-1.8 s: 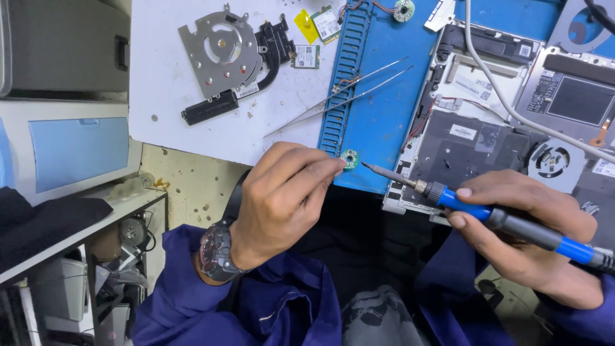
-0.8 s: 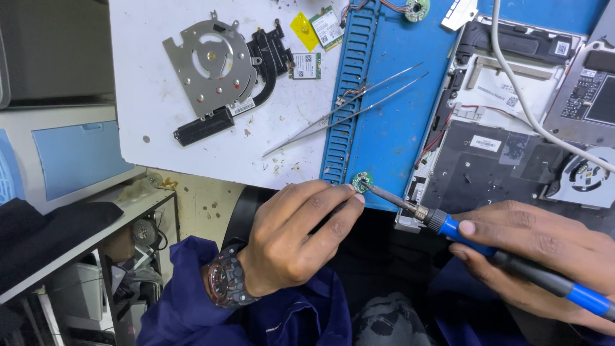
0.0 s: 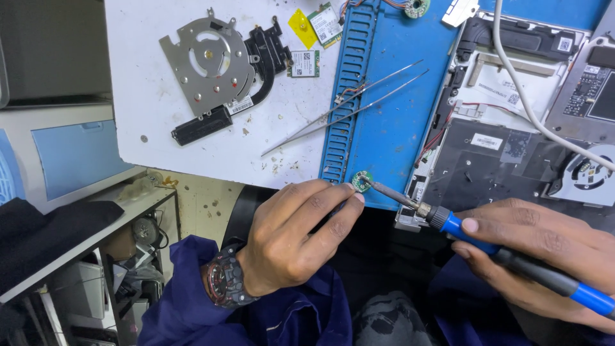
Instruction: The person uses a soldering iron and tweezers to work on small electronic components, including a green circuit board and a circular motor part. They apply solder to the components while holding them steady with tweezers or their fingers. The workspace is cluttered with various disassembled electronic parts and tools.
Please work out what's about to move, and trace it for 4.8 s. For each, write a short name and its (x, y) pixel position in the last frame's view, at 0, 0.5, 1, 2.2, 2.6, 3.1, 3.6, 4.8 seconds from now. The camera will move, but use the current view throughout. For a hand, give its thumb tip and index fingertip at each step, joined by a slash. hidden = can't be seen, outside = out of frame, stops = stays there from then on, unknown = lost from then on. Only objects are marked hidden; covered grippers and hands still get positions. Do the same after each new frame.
blue soldering iron: (485, 245) (484, 243) (488, 243) (489, 238) (489, 238) (491, 237) (490, 233) (487, 234)
right hand: (467, 264)/(455, 219) (464, 262)/(456, 218) (468, 261)/(461, 218) (485, 273)/(473, 208) (482, 271)/(473, 211) (483, 263)/(473, 208) (482, 251)/(476, 207) (479, 249)/(472, 209)

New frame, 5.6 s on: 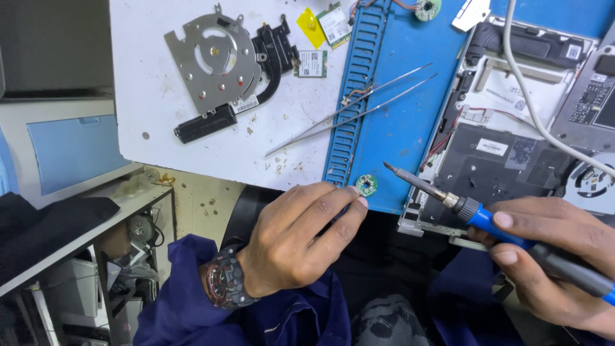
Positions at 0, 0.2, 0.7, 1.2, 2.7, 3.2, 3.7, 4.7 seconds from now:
blue soldering iron: (507, 236) (518, 222) (515, 220) (511, 234) (508, 228) stops
small round green circuit board: (366, 185) (369, 179) (379, 174) (385, 194) (363, 181) (359, 188) stops
left hand: (362, 198)/(360, 204) (366, 198)/(365, 199) (369, 190)/(373, 188) (380, 208)/(378, 209) (363, 192)/(359, 196) (354, 198)/(354, 204) stops
right hand: (503, 243)/(496, 218) (514, 237)/(500, 205) (528, 242)/(499, 205) (523, 261)/(506, 219) (503, 235)/(495, 207) (494, 236)/(495, 211) stops

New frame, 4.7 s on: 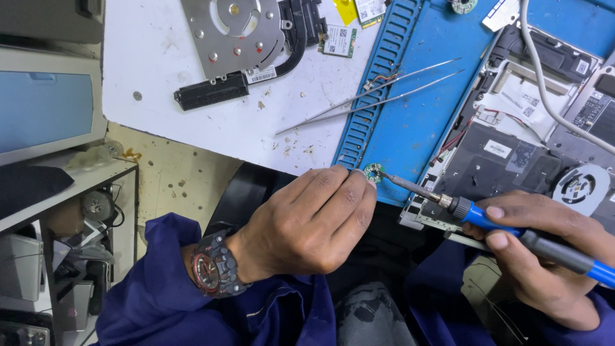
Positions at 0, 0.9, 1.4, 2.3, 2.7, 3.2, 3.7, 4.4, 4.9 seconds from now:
blue soldering iron: (500, 228) (501, 229) (514, 227) (512, 220) (513, 222) (512, 221) stops
left hand: (370, 188)/(366, 191) (370, 189)/(365, 190) (371, 186)/(366, 191) (375, 184)/(369, 190) (373, 183)/(369, 190) (379, 186)/(376, 188) (371, 194)/(371, 201) stops
right hand: (488, 231)/(489, 212) (491, 232)/(490, 213) (509, 230)/(510, 215) (497, 221)/(506, 203) (504, 221)/(506, 210) (506, 222)/(508, 206) stops

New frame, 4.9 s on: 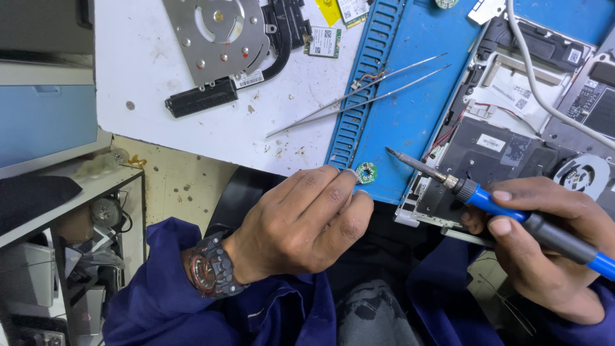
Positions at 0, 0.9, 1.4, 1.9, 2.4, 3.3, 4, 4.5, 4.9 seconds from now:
blue soldering iron: (504, 213) (507, 230) (515, 215) stops
small round green circuit board: (366, 173) (349, 179) (345, 180) stops
right hand: (497, 215)/(502, 198) (501, 231)/(506, 213) (529, 216)/(514, 199) (529, 213)/(521, 202) (527, 210)/(519, 202) (524, 211)/(515, 198) stops

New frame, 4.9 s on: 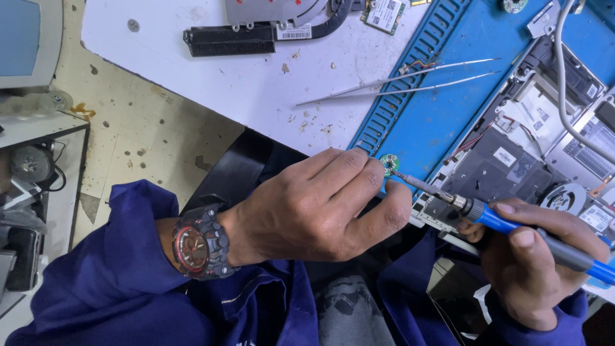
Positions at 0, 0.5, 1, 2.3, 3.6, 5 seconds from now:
right hand: (520, 228)/(508, 212) (518, 226)/(508, 211) (516, 229)/(506, 209) (513, 233)/(506, 215) (507, 233)/(503, 213) (507, 233)/(503, 216)

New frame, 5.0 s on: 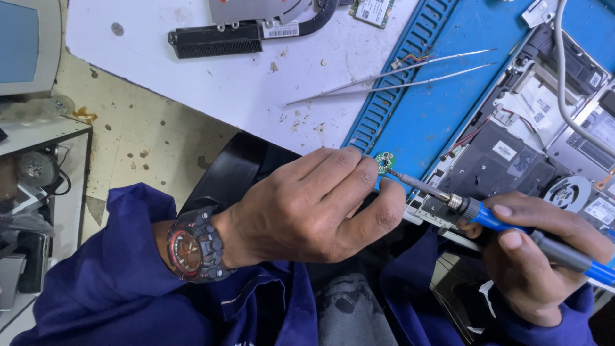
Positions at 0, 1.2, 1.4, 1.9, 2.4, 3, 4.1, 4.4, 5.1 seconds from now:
blue soldering iron: (504, 227) (521, 219) (518, 217) (516, 220) (534, 223) (543, 221) (543, 219) (553, 226) outside
small round green circuit board: (384, 162) (411, 192) (417, 204) (413, 191) (440, 162) (438, 163) (433, 165) (449, 175) (447, 201)
left hand: (397, 183)/(386, 193) (385, 191)/(392, 190) (391, 198)/(389, 178) (389, 192)/(392, 179) (424, 186)/(431, 176) (445, 222)/(433, 159) (449, 225)/(420, 176) (453, 237)/(439, 187) (428, 195)/(526, 159)
right hand: (508, 229)/(504, 212) (527, 222)/(515, 198) (523, 221)/(513, 194) (512, 228)/(506, 197) (526, 226)/(519, 197) (532, 228)/(529, 199) (534, 225)/(527, 199) (545, 233)/(541, 203) outside

